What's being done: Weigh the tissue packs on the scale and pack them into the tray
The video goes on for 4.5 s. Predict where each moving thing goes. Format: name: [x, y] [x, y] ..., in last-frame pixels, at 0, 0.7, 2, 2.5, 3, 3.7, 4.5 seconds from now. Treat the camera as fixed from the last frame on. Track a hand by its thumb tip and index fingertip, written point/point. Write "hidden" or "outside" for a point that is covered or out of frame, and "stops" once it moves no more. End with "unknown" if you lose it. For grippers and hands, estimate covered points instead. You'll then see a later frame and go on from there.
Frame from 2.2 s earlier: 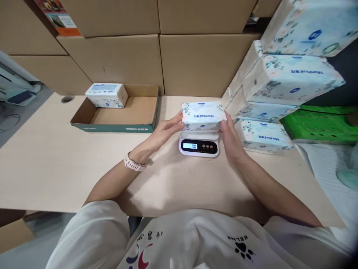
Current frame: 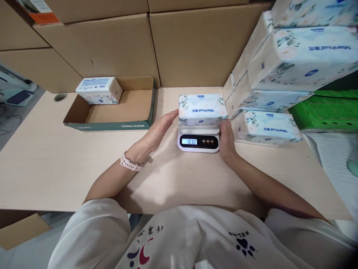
floral tissue pack: [202, 111] [342, 119] [289, 114] stops
floral tissue pack with barcode: [99, 90] [99, 90] [114, 91] [166, 57] [206, 111] stops
left hand: [178, 111]/[188, 108] [327, 143]/[296, 104] unknown
right hand: [225, 122]/[215, 115] outside [117, 60]/[114, 81] unknown

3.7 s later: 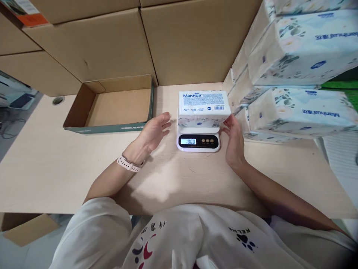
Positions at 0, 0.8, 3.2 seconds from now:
floral tissue pack with barcode: [204, 108] [204, 108] [105, 97]
left hand: [172, 116]/[172, 115] [172, 117]/[172, 115] [101, 92]/[97, 87]
right hand: [235, 125]/[227, 111] [233, 127]/[226, 113] [123, 105]/[124, 98]

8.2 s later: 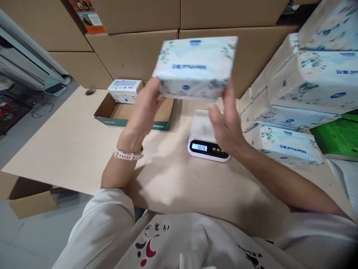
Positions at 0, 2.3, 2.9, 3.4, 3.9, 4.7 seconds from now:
floral tissue pack: [196, 67] [157, 91] stops
floral tissue pack: [284, 146] [293, 140] [220, 118] stops
right hand: [205, 110]/[215, 74] [316, 170]/[331, 140] [239, 129]/[238, 114] [255, 135]/[250, 120] [256, 136]/[247, 122] [257, 136]/[247, 122]

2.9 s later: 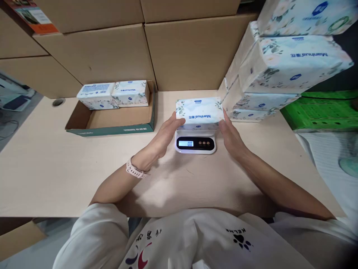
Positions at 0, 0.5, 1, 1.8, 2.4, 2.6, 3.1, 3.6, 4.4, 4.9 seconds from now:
left hand: [186, 119]/[186, 104] [171, 114]/[173, 113] unknown
right hand: [218, 121]/[217, 106] [234, 123]/[228, 110] [235, 125]/[226, 112] [235, 125]/[226, 112] [236, 125]/[225, 113] [235, 125]/[225, 113] [236, 125]/[224, 114] [235, 125]/[223, 115] [231, 126]/[222, 117] [228, 126]/[219, 118]

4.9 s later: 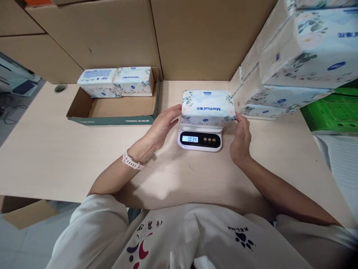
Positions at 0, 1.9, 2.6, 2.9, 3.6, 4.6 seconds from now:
floral tissue pack: [208, 108] [97, 100] stops
floral tissue pack: [317, 49] [339, 47] [209, 102] [207, 104] stops
left hand: [185, 113]/[191, 107] [269, 46]/[284, 66] [192, 103]/[190, 87] unknown
right hand: [238, 124]/[229, 113] outside [228, 116]/[221, 103] [229, 117]/[223, 104] [241, 114]/[229, 103] [246, 114]/[231, 116]

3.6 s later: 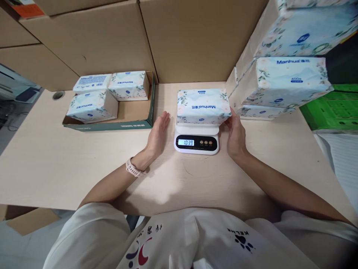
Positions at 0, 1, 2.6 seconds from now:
left hand: [160, 114]/[167, 109] [167, 118]/[170, 115] [166, 117]/[170, 112]
right hand: [236, 116]/[224, 105] [241, 116]/[227, 118] [242, 116]/[227, 119]

